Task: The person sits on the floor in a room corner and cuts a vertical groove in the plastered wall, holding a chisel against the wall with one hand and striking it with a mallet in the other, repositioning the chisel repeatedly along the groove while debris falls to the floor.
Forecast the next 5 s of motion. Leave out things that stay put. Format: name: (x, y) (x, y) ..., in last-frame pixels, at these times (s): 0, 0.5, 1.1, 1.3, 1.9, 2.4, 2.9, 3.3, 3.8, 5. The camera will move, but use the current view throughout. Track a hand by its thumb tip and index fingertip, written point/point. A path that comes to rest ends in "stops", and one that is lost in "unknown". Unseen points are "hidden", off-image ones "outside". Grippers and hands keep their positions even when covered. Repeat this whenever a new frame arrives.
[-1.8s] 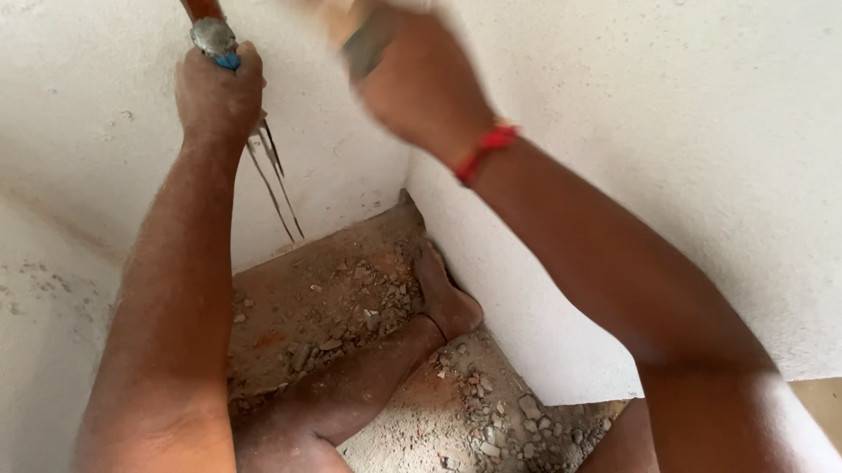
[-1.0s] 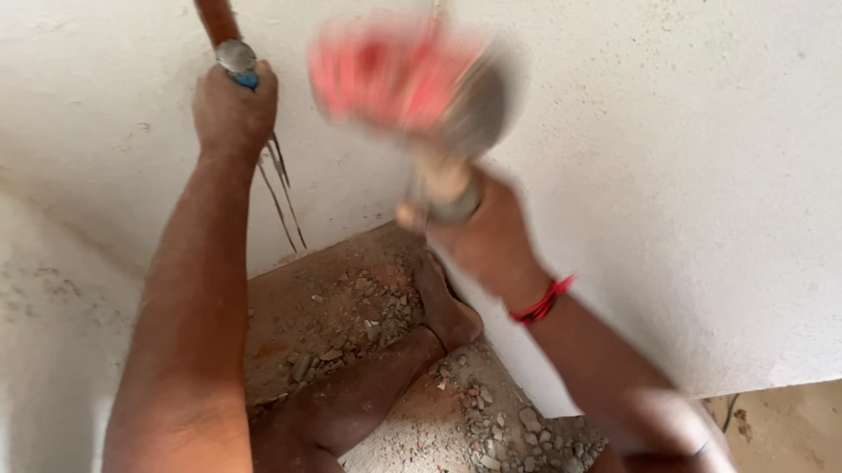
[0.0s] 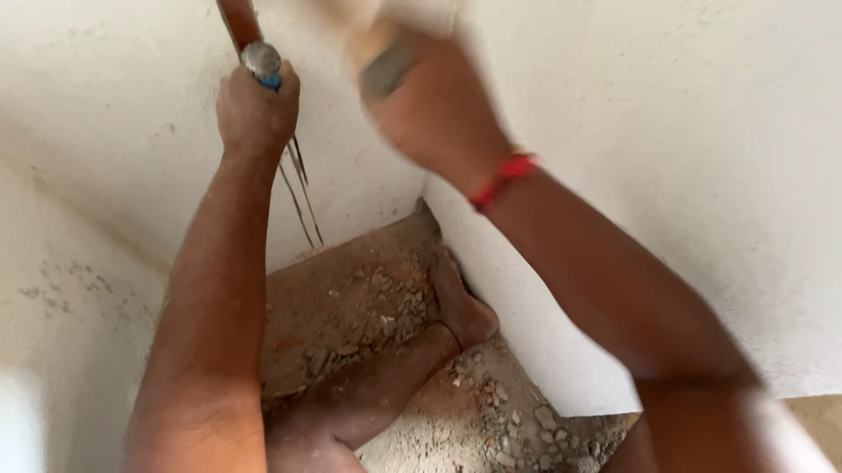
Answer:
blue steel chisel: (266, 72) (263, 73) (258, 72) (270, 92) (312, 124) (243, 108) (237, 113) (233, 99) (231, 100) (216, 108)
red-headed mallet with wooden handle: (353, 29) (561, 31) (460, 269) (484, 370) (476, 389) stops
left hand: (291, 61)/(278, 92) (291, 57)/(279, 92) (298, 73)/(274, 80) (310, 71)/(283, 85) (330, 116)/(310, 131) (266, 61)/(267, 96) (249, 55)/(250, 92) (250, 46)/(254, 82) (245, 47)/(248, 82) (218, 41)/(208, 58)
right hand: (350, 57)/(367, 74) (459, 64)/(481, 83) (452, 317)/(459, 288) (487, 420)/(490, 390) (475, 438)/(485, 429) (466, 435)/(484, 440) stops

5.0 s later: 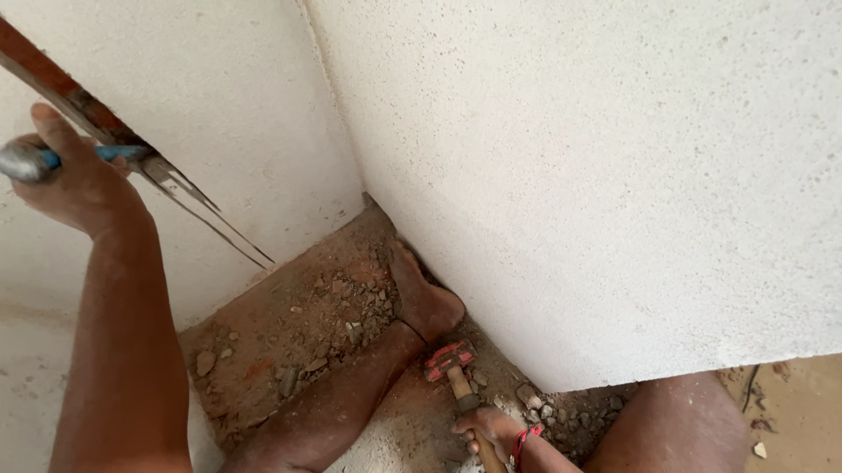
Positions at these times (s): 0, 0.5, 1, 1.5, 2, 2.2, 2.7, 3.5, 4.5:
blue steel chisel: (59, 158) (49, 97) (55, 139) (59, 153) (113, 155) (108, 155) (106, 172) (135, 145) (157, 129)
red-headed mallet with wooden handle: (457, 378) (459, 379) (457, 377) (458, 378) (458, 379) (457, 379) (457, 369) (429, 302) (302, 42)
left hand: (28, 88)/(33, 107) (69, 78)/(67, 81) (48, 86)/(69, 113) (71, 107)/(85, 141) (148, 158)/(142, 153) (140, 154)/(124, 152) (148, 167)/(120, 169) (165, 146)/(143, 153) (165, 145)/(156, 134)
right hand: (443, 424)/(462, 426) (444, 423)/(461, 424) (444, 424)/(458, 424) (445, 424)/(463, 424) (442, 425)/(462, 425) (445, 424)/(464, 425) (453, 423)/(464, 412) (406, 339)/(417, 318) (230, 106)/(257, 109)

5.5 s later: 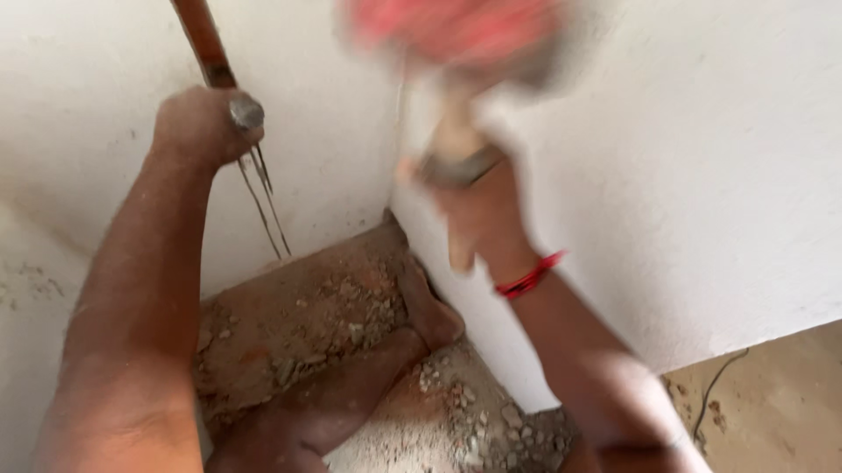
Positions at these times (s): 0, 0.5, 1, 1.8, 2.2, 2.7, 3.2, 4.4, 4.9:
blue steel chisel: (245, 114) (221, 107) (220, 113) (214, 109) (213, 110) (215, 156) (190, 140) (190, 138) (204, 131)
red-headed mallet with wooden handle: (458, 105) (356, 174) (270, 102) (352, 129) (262, 87) (411, 222) (452, 381) (445, 390) (445, 391)
left hand: (253, 129)/(245, 121) (252, 123)/(229, 113) (250, 117)/(227, 109) (250, 112)/(228, 106) (237, 101)/(210, 92) (247, 156)/(235, 170) (231, 140)/(221, 140) (226, 146)/(234, 147) (244, 137)/(250, 140)
right hand: (408, 167)/(433, 174) (363, 219)/(375, 200) (323, 167)/(327, 152) (361, 176)/(378, 156) (322, 106)/(310, 108) (394, 252)/(407, 237) (451, 425)/(456, 411) (430, 429)/(444, 430) (430, 434)/(447, 437)

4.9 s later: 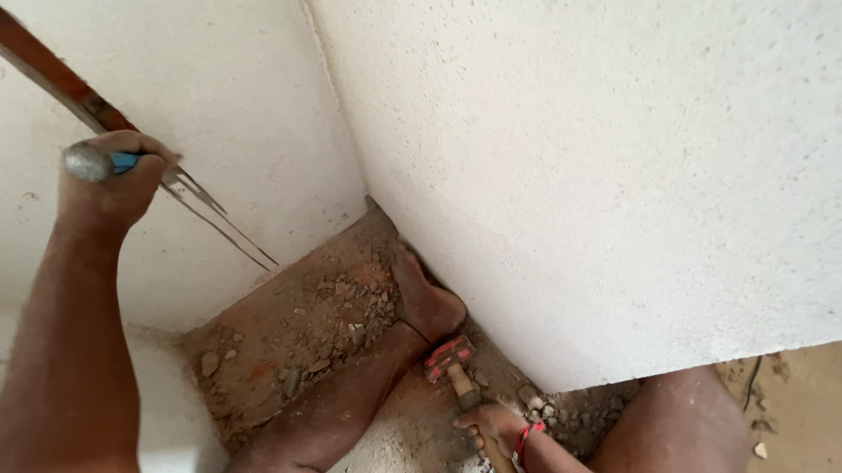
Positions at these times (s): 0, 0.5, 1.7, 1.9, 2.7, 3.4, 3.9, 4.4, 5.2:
blue steel chisel: (116, 163) (117, 222) (158, 180) (160, 172) hidden hidden (162, 133) (163, 144) (176, 129)
red-headed mallet with wooden handle: (458, 376) (457, 376) (458, 373) (461, 361) (216, 156) (229, 176) (228, 131) (389, 78) (235, 131)
left hand: (165, 158)/(174, 160) (139, 188)/(150, 187) (179, 151)/(178, 167) (178, 146)/(182, 163) (183, 141)/(184, 154) (199, 128)/(190, 129) (188, 126)/(177, 140) (169, 140)/(167, 164) (186, 132)/(173, 151)
right hand: (447, 422)/(465, 423) (448, 421)/(463, 422) (448, 418)/(460, 416) (456, 409)/(465, 402) (256, 198)/(272, 186) (268, 219)/(276, 197) (260, 183)/(266, 168) (325, 165)/(353, 158) (290, 166)/(288, 152)

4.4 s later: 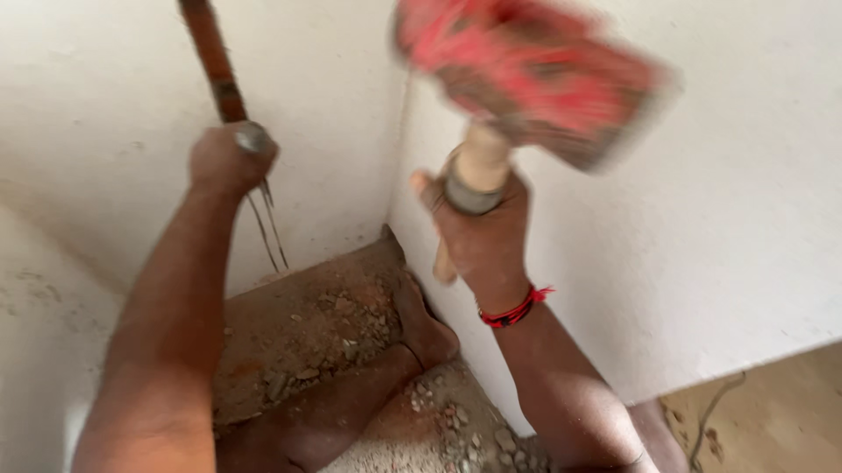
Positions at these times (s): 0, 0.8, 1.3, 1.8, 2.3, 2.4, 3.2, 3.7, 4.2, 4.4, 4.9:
blue steel chisel: (251, 139) (264, 131) (271, 131) (271, 132) (270, 127) (271, 128) (270, 126) (264, 118) (249, 111) (253, 126) (207, 187)
red-headed mallet with wooden handle: (489, 138) (333, 145) (545, 73) (557, 113) (425, 164) (517, 135) (390, 138) (605, 96) (415, 248) (447, 339) (439, 409)
left hand: (259, 138)/(246, 157) (274, 135)/(253, 147) (279, 144)/(254, 150) (283, 144)/(257, 147) (287, 139)/(251, 138) (286, 140)/(249, 143) (283, 136)/(257, 137) (278, 134)/(242, 135) (289, 129)/(243, 132) (281, 152)/(246, 148) (221, 174)/(218, 182)
right hand: (421, 187)/(442, 187) (368, 183)/(365, 172) (434, 129)/(443, 154) (449, 179)/(461, 185) (397, 215)/(412, 212) (442, 182)/(454, 188) (377, 176)/(383, 144) (464, 144)/(464, 143) (397, 292)/(410, 266) (428, 375)/(438, 354) (432, 445)/(440, 442)

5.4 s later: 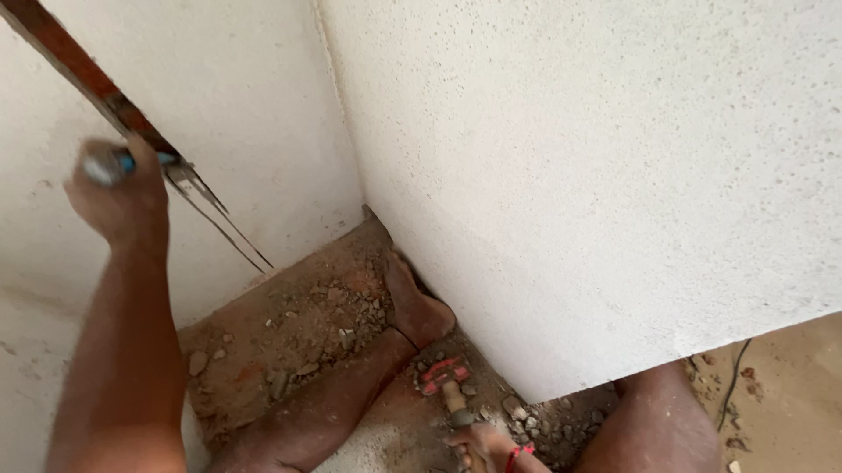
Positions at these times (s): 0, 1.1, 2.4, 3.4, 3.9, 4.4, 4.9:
blue steel chisel: (125, 163) (144, 156) (152, 150) (195, 125) (177, 130) (161, 121) (135, 134)
red-headed mallet with wooden handle: (451, 392) (449, 394) (446, 392) (287, 136) (252, 138) (223, 117) (339, 79)
left hand: (136, 135)/(122, 150) (177, 154)/(156, 155) (178, 150)/(150, 150) (201, 138)/(201, 120) (184, 131)/(181, 119) (176, 141)/(160, 138) (174, 144)/(158, 144)
right hand: (435, 433)/(447, 432) (434, 436)/(449, 439) (434, 438)/(449, 438) (286, 208)/(301, 191) (272, 200)/(285, 188) (251, 148)/(264, 166) (292, 163)/(324, 159)

